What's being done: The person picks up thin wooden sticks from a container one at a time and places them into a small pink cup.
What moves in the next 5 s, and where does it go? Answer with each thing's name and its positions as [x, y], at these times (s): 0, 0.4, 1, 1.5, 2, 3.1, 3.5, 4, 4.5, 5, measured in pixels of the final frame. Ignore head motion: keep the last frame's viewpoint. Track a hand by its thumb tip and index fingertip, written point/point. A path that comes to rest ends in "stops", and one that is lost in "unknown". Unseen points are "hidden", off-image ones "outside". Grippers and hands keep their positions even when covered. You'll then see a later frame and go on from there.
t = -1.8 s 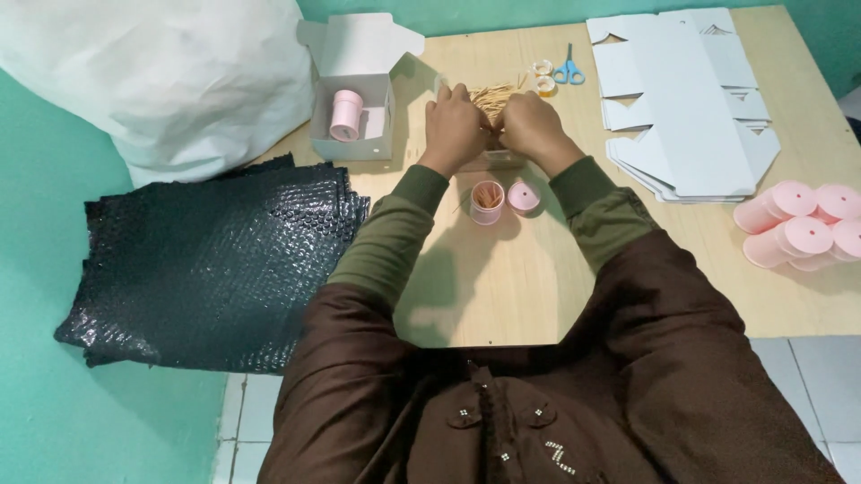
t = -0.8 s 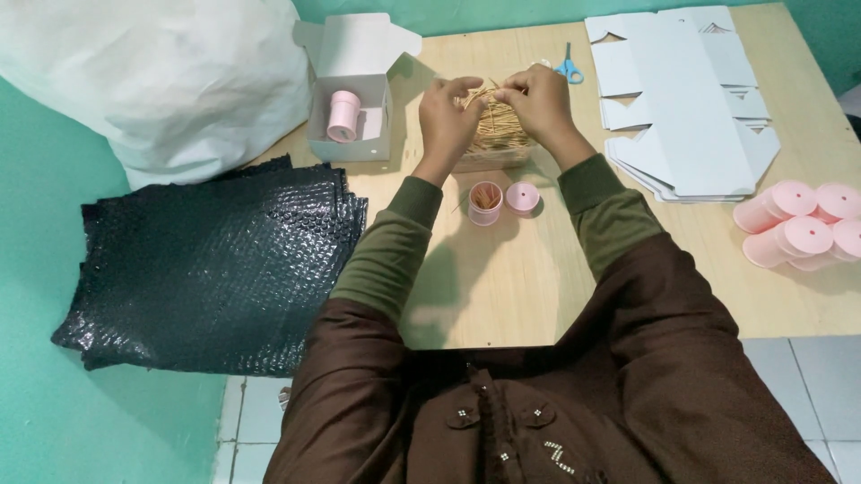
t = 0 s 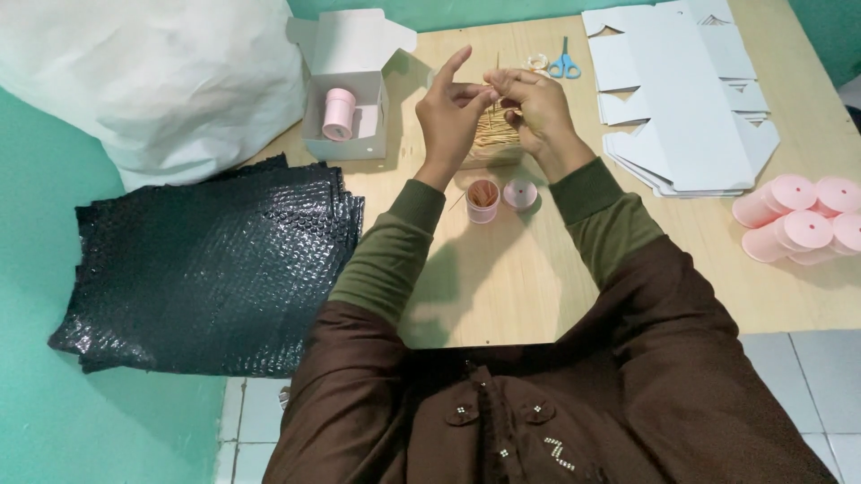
small bunch of wooden sticks: [495, 91] [487, 136] [481, 199] hidden hidden hidden hidden hidden hidden hidden
small bunch of wooden sticks: hidden hidden hidden hidden hidden [497, 107] [491, 95] [480, 84] [488, 131] [485, 194]
left hand: [495, 92]/[468, 48] [494, 145]/[458, 81] [485, 204]/[463, 145] [465, 170]/[468, 138] [475, 119]/[473, 124] [489, 117]/[487, 135] [490, 87]/[493, 103] [481, 78]/[474, 64] [499, 127]/[451, 57] [492, 196]/[468, 133]
right hand: [490, 75]/[488, 77] [487, 133]/[488, 127] [482, 194]/[478, 187] [487, 162]/[490, 155] [502, 116]/[505, 123] [504, 95]/[508, 106] [495, 99]/[496, 107] [487, 100]/[489, 83] [489, 100]/[476, 85] [487, 191]/[483, 180]

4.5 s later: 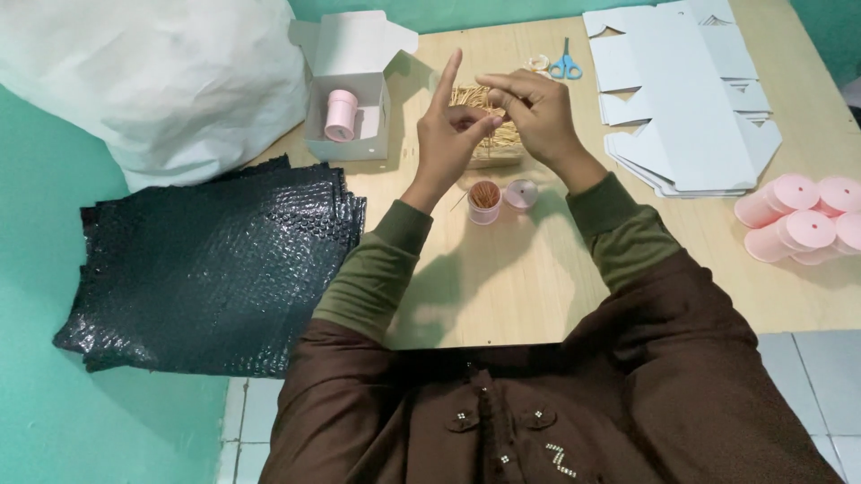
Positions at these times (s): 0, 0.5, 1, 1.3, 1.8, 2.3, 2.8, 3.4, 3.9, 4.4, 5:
small bunch of wooden sticks: [490, 124] [487, 185] hidden hidden hidden hidden hidden hidden hidden hidden hidden
small bunch of wooden sticks: hidden hidden hidden hidden hidden hidden [497, 85] [488, 88] [475, 84] [486, 113] [483, 175]
left hand: [501, 119]/[453, 50] [494, 188]/[470, 125] [468, 176]/[471, 134] [472, 122]/[484, 115] [479, 122]/[478, 127] [465, 101]/[466, 96] [493, 82]/[492, 103] [491, 83]/[490, 97] [471, 66]/[479, 79] [489, 102]/[490, 104] [483, 188]/[485, 179]
right hand: [491, 93]/[478, 78] [489, 183]/[486, 172] [484, 183]/[484, 173] [498, 116]/[491, 116] [507, 120]/[504, 130] [514, 106]/[515, 116] [514, 84]/[522, 101] [489, 99]/[489, 96] [482, 107]/[486, 89] [481, 109]/[499, 88] [484, 174]/[480, 165]

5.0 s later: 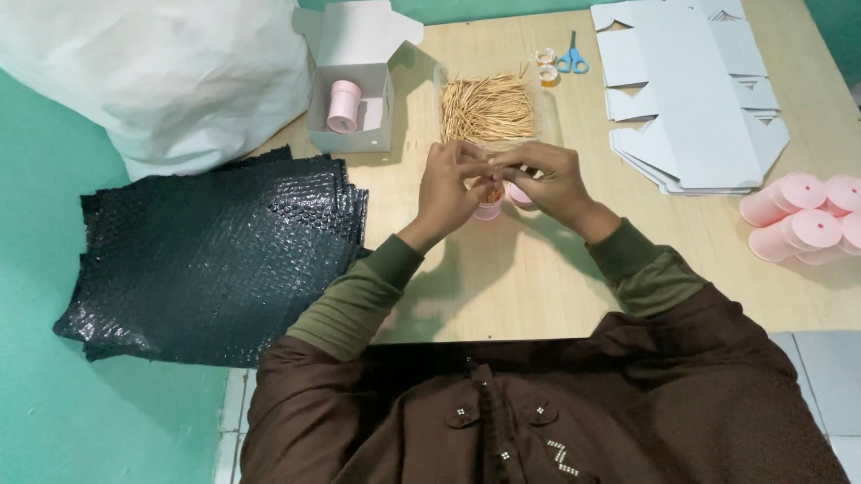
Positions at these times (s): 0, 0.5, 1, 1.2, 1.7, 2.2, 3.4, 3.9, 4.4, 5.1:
small bunch of wooden sticks: hidden hidden hidden hidden hidden [491, 93] [483, 178] [478, 190] hidden hidden
left hand: [489, 186]/[491, 177] [495, 215]/[490, 187] [484, 132]/[478, 129] [467, 110]/[475, 112] [474, 109]/[479, 114] [486, 91]/[487, 98] [489, 187]/[487, 178] [481, 198]/[484, 172] [479, 145]/[483, 129] [470, 128]/[477, 122]
right hand: [491, 172]/[487, 162] [497, 175]/[488, 167] [501, 130]/[498, 115] [500, 111]/[491, 105] [507, 118]/[512, 120] [500, 94]/[498, 104] [483, 172]/[481, 168] [483, 189]/[483, 179] [496, 135]/[498, 127] [495, 123]/[497, 119]

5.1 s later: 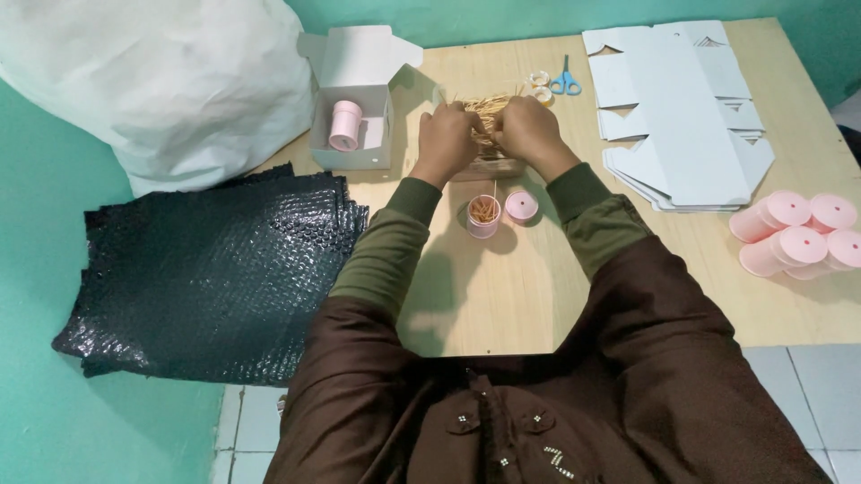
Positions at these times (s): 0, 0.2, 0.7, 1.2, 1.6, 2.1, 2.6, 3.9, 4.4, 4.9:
small bunch of wooden sticks: hidden [491, 118] [490, 105] [476, 104] [496, 149] [490, 194] [490, 194] hidden hidden hidden
left hand: [470, 143]/[477, 137] [471, 122]/[473, 121] [492, 101]/[491, 121] [474, 100]/[472, 96] [504, 158]/[499, 148] [494, 194]/[458, 138] [499, 193]/[471, 141] [471, 208]/[476, 187] [468, 128]/[479, 136] [475, 130]/[475, 135]
right hand: [495, 138]/[497, 134] [512, 118]/[509, 127] [492, 115]/[492, 110] [499, 123]/[494, 109] [490, 128]/[490, 108] [492, 183]/[493, 172] [490, 184]/[493, 172] [491, 201]/[488, 196] [493, 128]/[491, 130] [504, 126]/[503, 130]

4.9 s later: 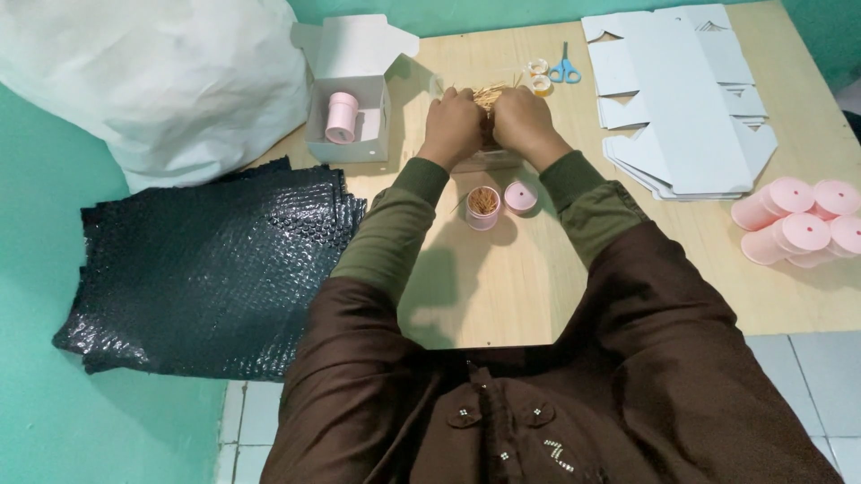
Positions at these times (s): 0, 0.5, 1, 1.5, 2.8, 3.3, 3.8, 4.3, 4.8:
small bunch of wooden sticks: hidden [491, 105] [490, 101] [487, 90] [487, 142] [487, 189] [482, 209] hidden hidden
left hand: [476, 123]/[475, 128] [496, 110]/[481, 127] [482, 111]/[477, 129] [484, 111]/[481, 115] [490, 141]/[492, 142] [492, 198]/[488, 186] [478, 211]/[480, 190] [476, 166]/[467, 145] [475, 119]/[473, 128]
right hand: [506, 118]/[505, 122] [502, 102]/[499, 112] [499, 84]/[510, 73] [499, 67]/[496, 78] [492, 140]/[494, 110] [482, 180]/[478, 167] [484, 201]/[486, 195] [485, 178]/[491, 169] [505, 123]/[504, 131]

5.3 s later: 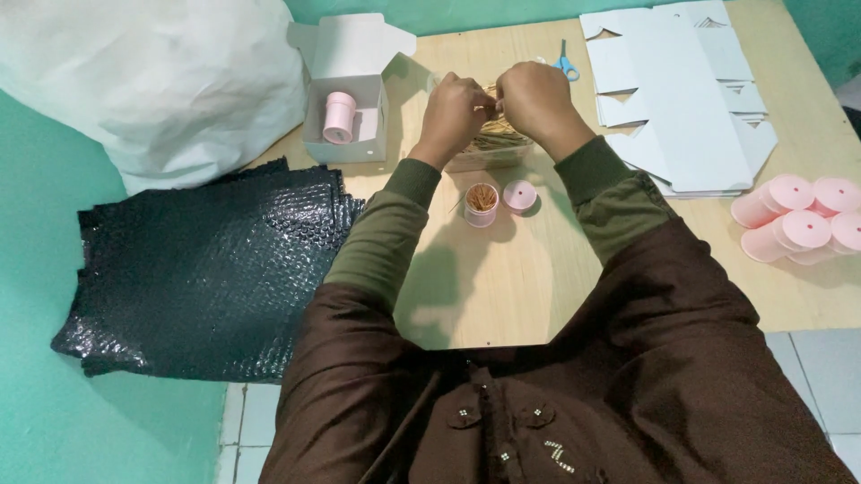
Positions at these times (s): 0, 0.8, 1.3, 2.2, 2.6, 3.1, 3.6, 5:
small bunch of wooden sticks: [494, 100] [477, 92] [475, 100] [480, 196] hidden hidden hidden hidden
left hand: [480, 107]/[496, 102] [481, 98]/[477, 100] [475, 100]/[470, 99] [485, 205]/[481, 196] [478, 181]/[483, 166] [481, 218]/[499, 153] [478, 128]/[473, 133] [472, 98]/[475, 106]
right hand: [505, 101]/[507, 107] [491, 89]/[487, 85] [486, 108]/[491, 91] [478, 189]/[477, 181] [486, 177]/[487, 168] [493, 112]/[489, 117] [495, 126]/[497, 130] [482, 73]/[484, 59]

